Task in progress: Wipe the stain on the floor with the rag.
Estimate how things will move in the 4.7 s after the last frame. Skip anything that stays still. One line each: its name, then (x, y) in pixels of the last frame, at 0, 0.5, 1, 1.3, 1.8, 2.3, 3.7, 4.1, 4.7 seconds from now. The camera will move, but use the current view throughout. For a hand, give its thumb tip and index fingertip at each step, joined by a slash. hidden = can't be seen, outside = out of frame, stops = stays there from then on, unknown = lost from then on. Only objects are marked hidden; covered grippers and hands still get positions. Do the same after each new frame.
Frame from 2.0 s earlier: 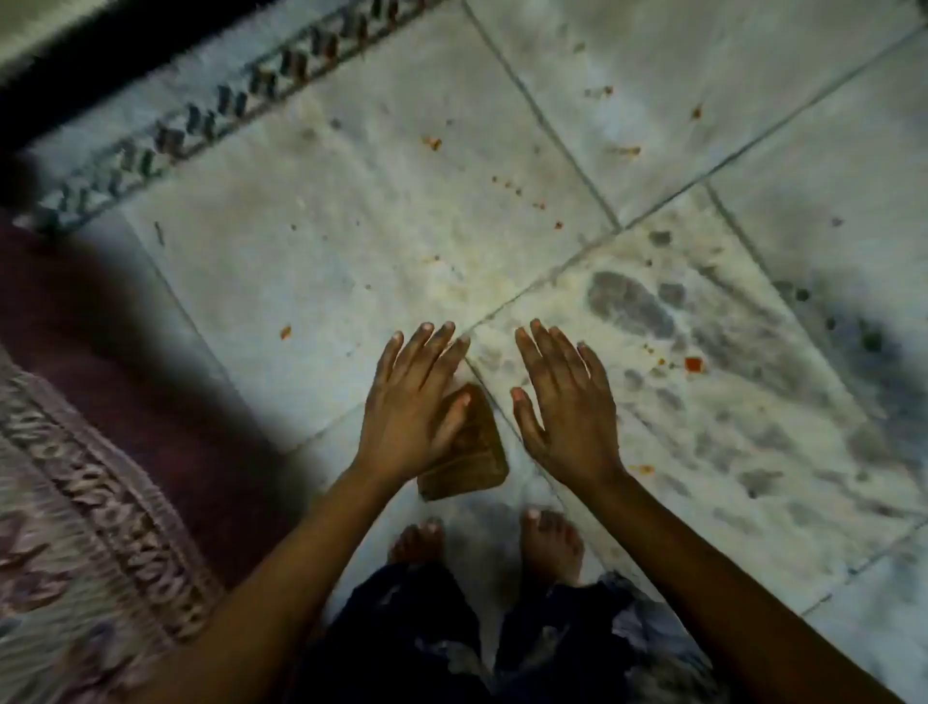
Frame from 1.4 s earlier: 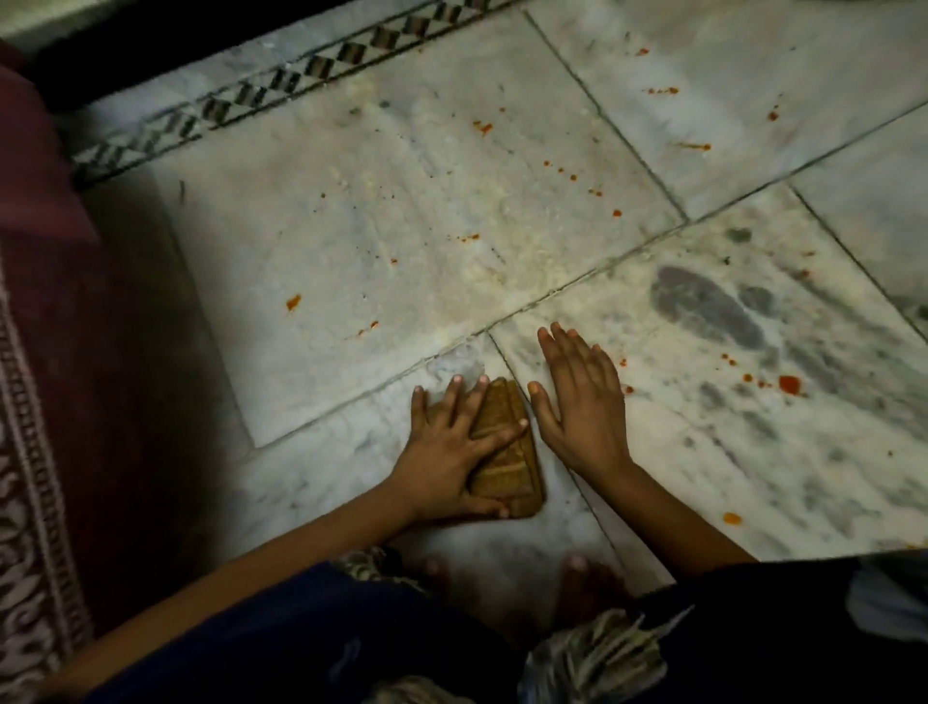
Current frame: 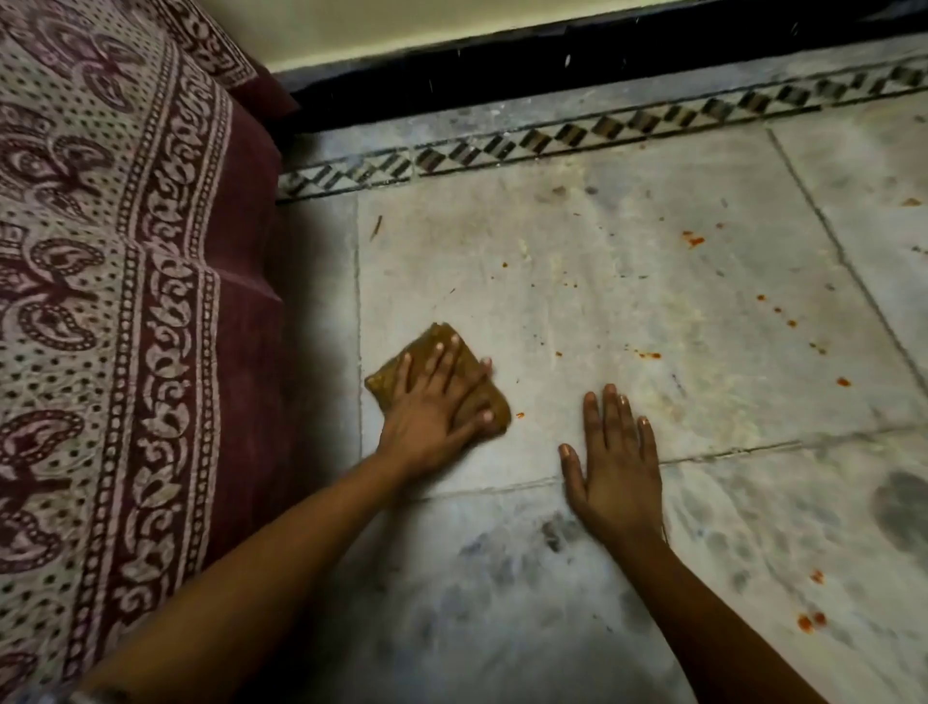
brown folded rag: (438, 386) (484, 374) (506, 399) (453, 358) (474, 340) (457, 341) (503, 314) (463, 281) (414, 316)
left hand: (491, 415)/(488, 356) (522, 398)/(515, 339) (549, 422)/(542, 364) (490, 366)/(474, 319) (508, 359)/(500, 314) (492, 364)/(482, 314) (534, 339)/(527, 293) (500, 294)/(477, 257) (447, 330)/(400, 285)
right hand: (568, 444)/(594, 394) (569, 442)/(595, 393) (570, 445)/(593, 395) (602, 438)/(634, 394) (627, 417)/(667, 377) (628, 418)/(670, 379) (639, 397)/(687, 359) stops

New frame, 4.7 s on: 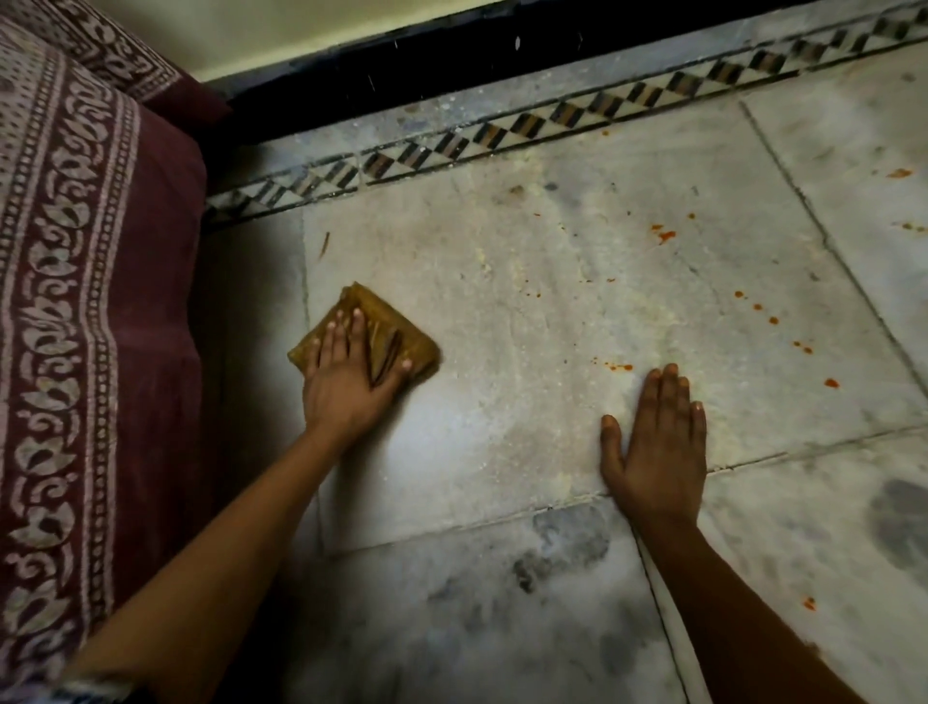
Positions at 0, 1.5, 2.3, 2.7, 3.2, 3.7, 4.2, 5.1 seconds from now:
brown folded rag: (364, 344) (501, 318) (519, 184) (553, 214) (588, 205) (601, 224) (627, 249) (650, 267)
left hand: (401, 357)/(349, 309) (534, 350)/(526, 297) (560, 191)/(537, 156) (584, 239)/(581, 197) (615, 232)/(618, 179) (627, 255)/(627, 196) (650, 287)/(665, 239) (684, 299)/(685, 253)
right hand: (612, 415)/(663, 372) (662, 398)/(706, 358) stops

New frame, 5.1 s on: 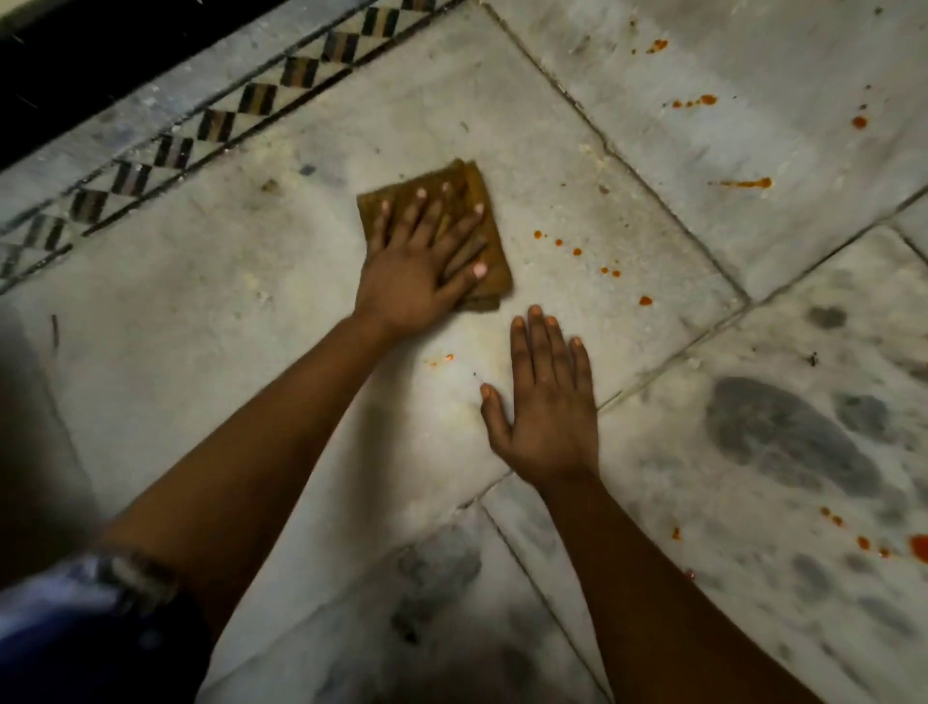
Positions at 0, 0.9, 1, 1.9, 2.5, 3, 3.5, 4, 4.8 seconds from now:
brown folded rag: (436, 237) (392, 319) (430, 369) (435, 280) (501, 167) (526, 146) (599, 196) (562, 156) (572, 199)
left hand: (480, 263)/(470, 206) (436, 334)/(424, 282) (474, 391)/(467, 333) (476, 300)/(460, 244) (535, 186)/(530, 139) (558, 166)/(557, 122) (648, 236)/(637, 171) (609, 190)/(592, 129) (608, 233)/(606, 173)
right hand: (489, 384)/(522, 321) (537, 437)/(579, 359) (536, 435)/(579, 360) (653, 381)/(718, 315) (650, 342)/(706, 299) (651, 343)/(715, 300) (652, 341)/(727, 303) (640, 341)/(723, 306) (638, 343)/(719, 306)

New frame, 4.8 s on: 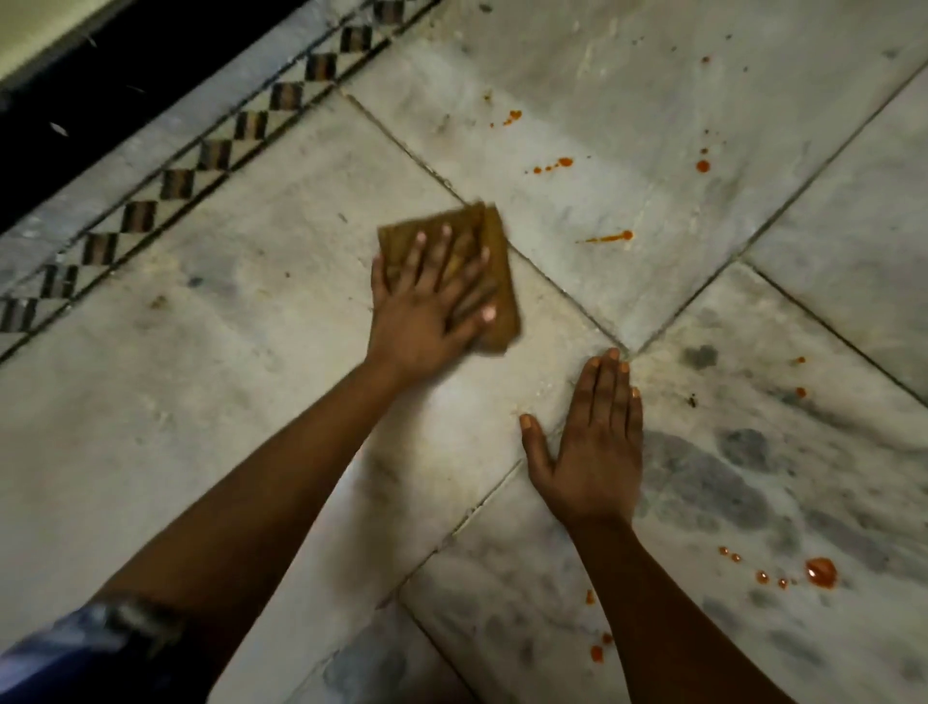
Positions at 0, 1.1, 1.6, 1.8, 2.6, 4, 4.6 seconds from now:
brown folded rag: (448, 279) (305, 316) (327, 466) (342, 518) (553, 380) (492, 103) (433, 93)
left hand: (485, 308)/(477, 248) (377, 353)/(323, 279) (347, 491)/(323, 442) (329, 486)/(344, 459) (633, 313)/(591, 280) (529, 120)/(521, 69) (465, 110)/(448, 61)
right hand: (530, 409)/(602, 359) (521, 433)/(594, 371) (544, 450)/(588, 396) (577, 471)/(613, 403) (871, 386)/(909, 305) (665, 238)/(729, 206) (666, 239)/(729, 208)

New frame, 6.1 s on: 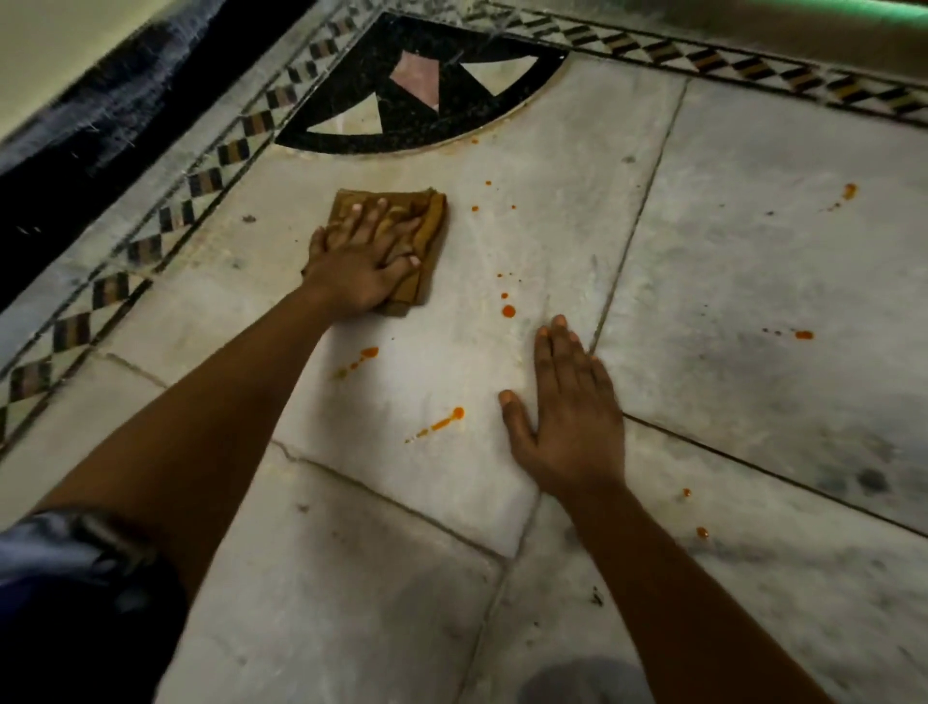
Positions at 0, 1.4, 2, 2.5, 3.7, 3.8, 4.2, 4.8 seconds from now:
brown folded rag: (380, 248) (507, 205) (565, 164) (568, 162) (461, 250) (476, 291) (490, 278) (337, 381)
left hand: (408, 253)/(407, 207) (540, 228)/(548, 183) (599, 169)/(599, 136) (606, 177)/(614, 144) (509, 265)/(500, 215) (517, 309)/(521, 256) (527, 300)/(531, 248) (377, 408)/(380, 340)
right hand: (509, 384)/(551, 328) (535, 354)/(584, 306) (533, 354)/(582, 308) (535, 355)/(584, 308) (540, 356)/(589, 301) (541, 355)/(589, 303) (542, 358)/(588, 304) (519, 397)/(558, 341)

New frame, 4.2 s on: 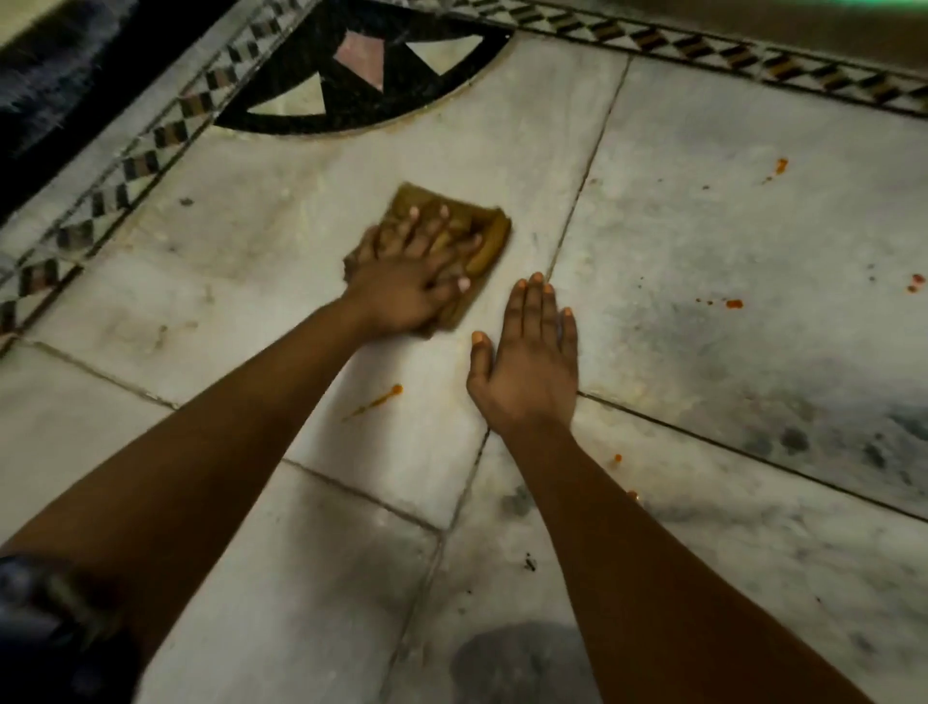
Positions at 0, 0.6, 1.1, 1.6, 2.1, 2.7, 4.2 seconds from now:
brown folded rag: (431, 255) (268, 360) (292, 363) (313, 325) (323, 323) (356, 356) (239, 304)
left hand: (467, 276)/(471, 225) (309, 386)/(315, 319) (326, 388)/(329, 328) (355, 361)/(359, 295) (371, 326)/(356, 281) (403, 365)/(396, 312) (282, 305)/(272, 261)
right hand: (481, 333)/(526, 278) (456, 371)/(496, 315) stops

